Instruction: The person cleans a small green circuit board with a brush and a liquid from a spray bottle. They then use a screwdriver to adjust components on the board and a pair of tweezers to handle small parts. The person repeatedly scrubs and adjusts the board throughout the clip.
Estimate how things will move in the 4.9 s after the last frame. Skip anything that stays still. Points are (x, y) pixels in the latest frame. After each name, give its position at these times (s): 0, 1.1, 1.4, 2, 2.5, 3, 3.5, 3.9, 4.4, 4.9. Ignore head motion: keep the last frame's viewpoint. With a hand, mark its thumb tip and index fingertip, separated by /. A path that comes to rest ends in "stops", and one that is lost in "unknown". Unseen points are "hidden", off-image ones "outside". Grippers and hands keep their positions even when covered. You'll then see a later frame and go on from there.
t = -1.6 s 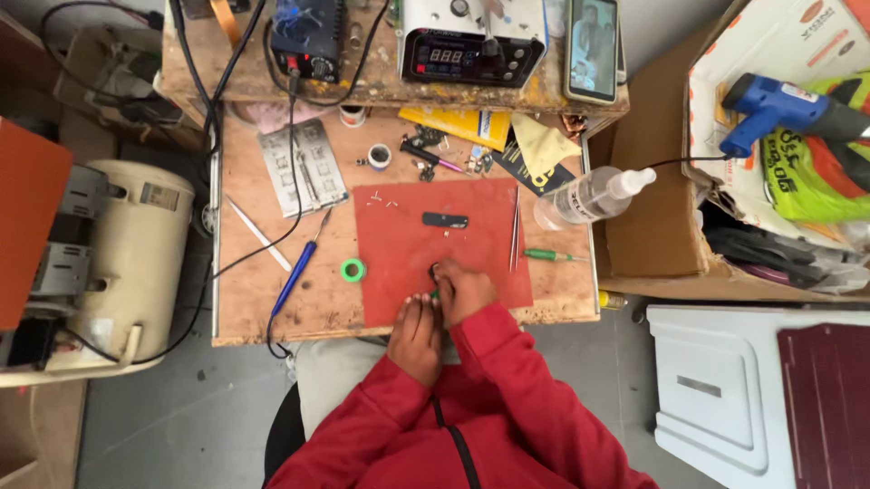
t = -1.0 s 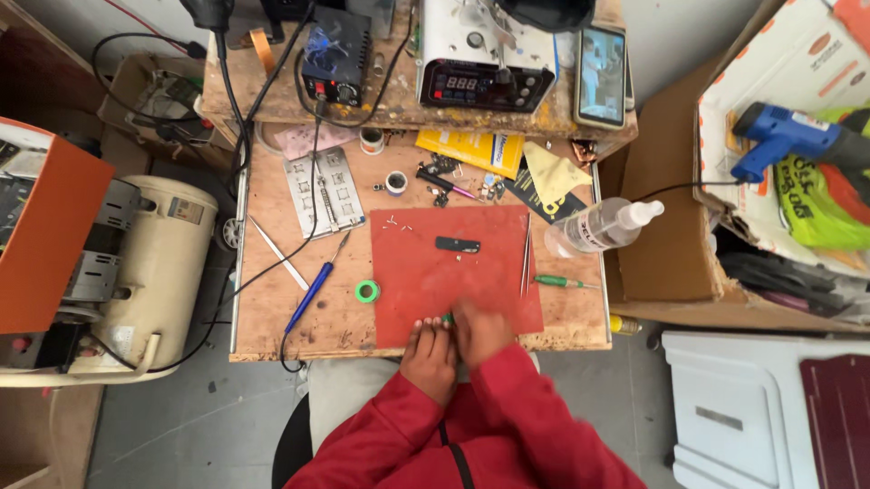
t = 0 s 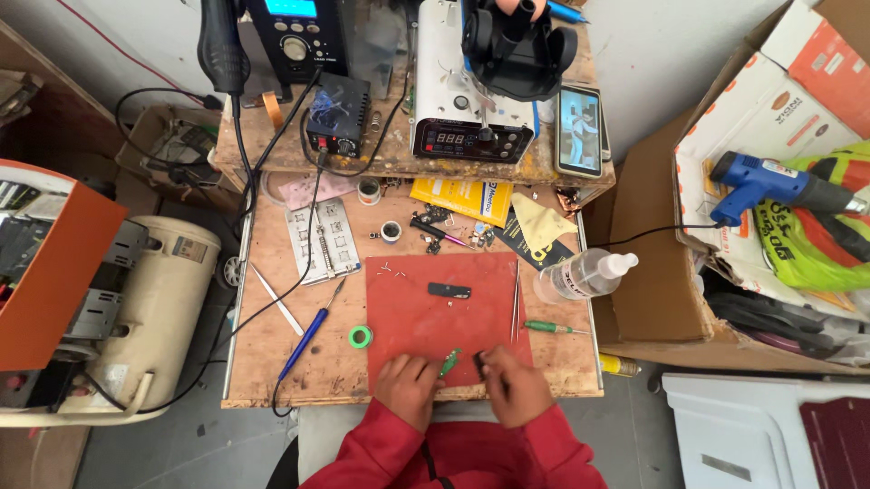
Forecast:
small green circuit board: (449, 363) (446, 347) (443, 346) (446, 348) stops
black cleaning brush: (480, 368) (480, 340) (469, 351) (462, 343) hidden hidden hidden hidden hidden (470, 333)
left hand: (438, 382)/(438, 371) (435, 354)/(428, 351) (433, 358)/(426, 347) (432, 376)/(434, 362) (432, 372)/(431, 355) (435, 377)/(433, 358) (433, 377)/(430, 363) (435, 373)/(433, 348) (434, 378)/(434, 358) (436, 381)/(434, 364)
right hand: (488, 369)/(487, 359) (482, 342)/(482, 325) (471, 356)/(470, 329) (466, 357)/(462, 339) (463, 357)/(457, 341) (457, 355)/(453, 340) (470, 342)/(466, 335) (458, 358)/(450, 345) (476, 348)/(465, 332) (474, 342)/(465, 332)

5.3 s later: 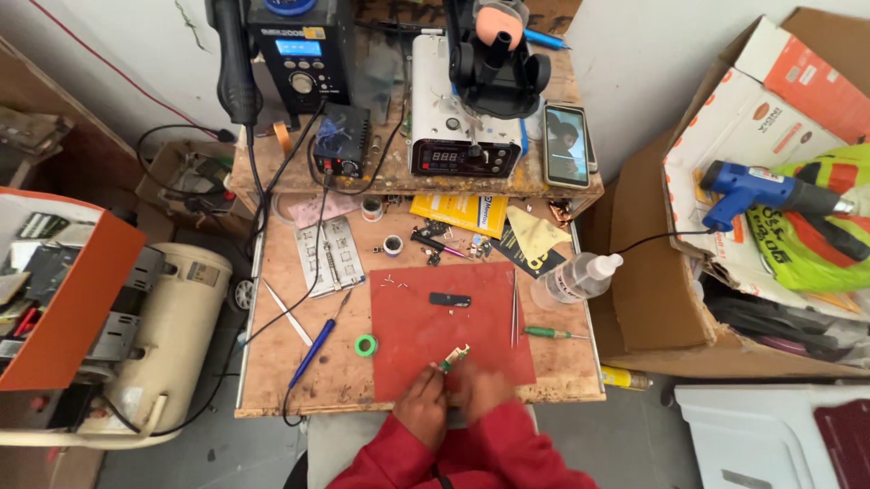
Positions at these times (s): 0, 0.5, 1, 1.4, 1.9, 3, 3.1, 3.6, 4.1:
black cleaning brush: (474, 349) (475, 349) (473, 351) (471, 352) hidden (499, 351) (499, 351) (475, 362) (482, 334)
left hand: (437, 397)/(440, 381) (450, 403)/(443, 389) (435, 392)/(435, 369) (439, 394)/(438, 373) (438, 394)/(440, 380) (436, 371)/(432, 362) (435, 371)/(430, 364) (436, 366)/(431, 354) (428, 365)/(426, 350)
right hand: (468, 367)/(464, 355) (471, 367)/(469, 359) (463, 376)/(455, 366) (476, 357)/(469, 350) (466, 361)/(458, 353) (509, 354)/(505, 335) (507, 356)/(503, 335) (478, 367)/(479, 344) (490, 355)/(486, 317)

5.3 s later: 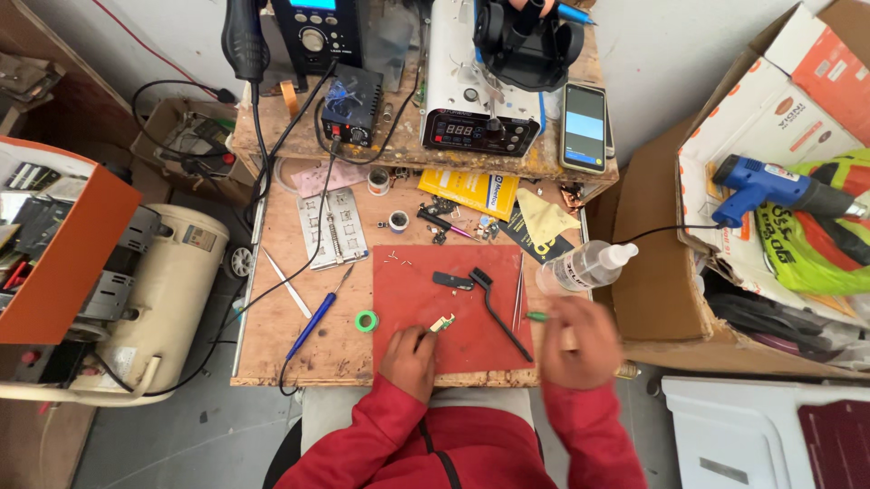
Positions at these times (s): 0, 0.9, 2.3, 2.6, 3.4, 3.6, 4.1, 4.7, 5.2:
blue-handled soldering iron: (317, 316) (317, 316) (317, 316) (317, 316) (322, 303) (320, 307) (335, 241) (488, 361) (473, 385)
left hand: (429, 353)/(433, 333) (429, 356)/(433, 335) (426, 353)/(433, 330) (424, 350)/(426, 330) (315, 330)/(307, 320) (311, 330)/(305, 324) (327, 264)/(320, 261) (475, 401)/(473, 394) (425, 364)/(432, 338)
right hand: (557, 312)/(557, 299) (651, 129)/(637, 112) (344, 99)/(371, 95) (388, 165)/(392, 164) (514, 273)/(515, 268) (508, 285)/(508, 279) (480, 321)/(481, 315) (470, 363)/(480, 360) (467, 389)/(473, 381)

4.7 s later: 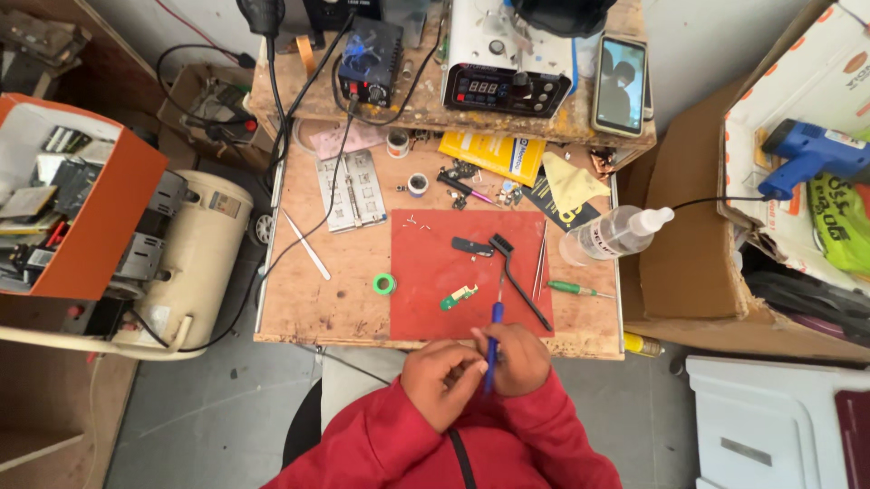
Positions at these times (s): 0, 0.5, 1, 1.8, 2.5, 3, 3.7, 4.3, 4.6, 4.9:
blue-handled soldering iron: (495, 330) (480, 354) stops
left hand: (480, 368)/(478, 362) (433, 332)/(440, 306) (434, 336)/(440, 308) stops
right hand: (477, 331)/(487, 329) (474, 357)/(481, 351) (471, 357)/(479, 353) stops

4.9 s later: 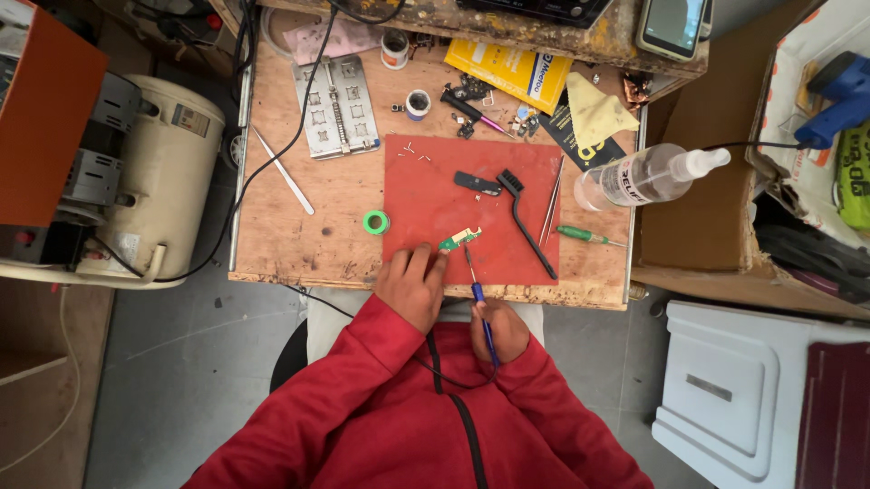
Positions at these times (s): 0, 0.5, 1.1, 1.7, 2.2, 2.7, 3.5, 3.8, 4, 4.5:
black cleaning brush: (523, 227) (523, 227) (523, 227) (520, 212) (531, 240) (513, 260) (510, 262) (507, 263) stops
blue-handled soldering iron: (481, 304) (488, 302) (432, 251) (411, 272) (415, 271) stops
left hand: (438, 285)/(444, 252) (437, 284)/(445, 253) (439, 281)/(444, 262) (407, 285)/(405, 252) (409, 284)/(410, 253) stops
right hand: (476, 307)/(481, 307) (479, 305)/(483, 305) (446, 293)/(438, 247) (516, 222)/(525, 205) (538, 250)/(540, 229) (523, 266)/(512, 247) (518, 269)/(508, 249) (516, 268)/(505, 250) stops

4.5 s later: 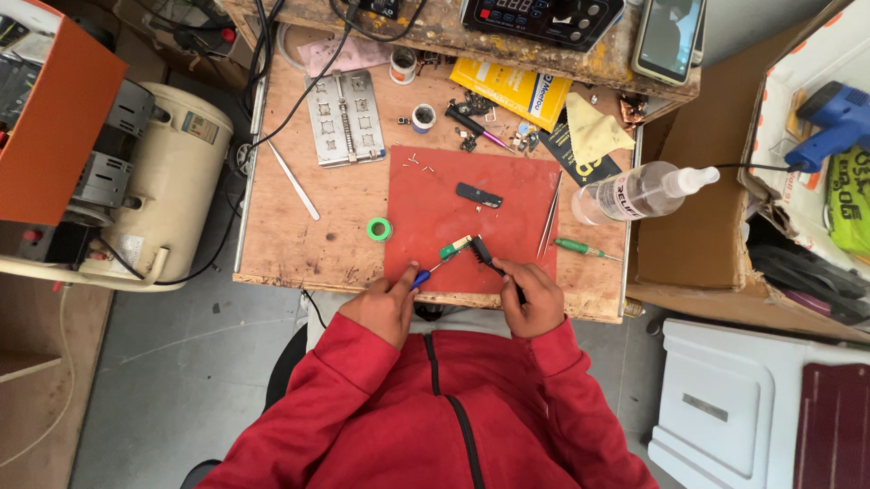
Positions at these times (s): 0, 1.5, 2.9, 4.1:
black cleaning brush: (500, 272) (466, 265) (471, 264) (479, 266)
blue-handled soldering iron: (420, 278) (428, 263) (440, 264) (431, 290)
left hand: (414, 292)/(414, 263) (435, 270)/(442, 267) (442, 273)/(431, 280) (428, 301)/(417, 307)
right hand: (510, 278)/(499, 259) (479, 286)/(468, 257) (490, 289)/(477, 261) (495, 288)/(485, 261)

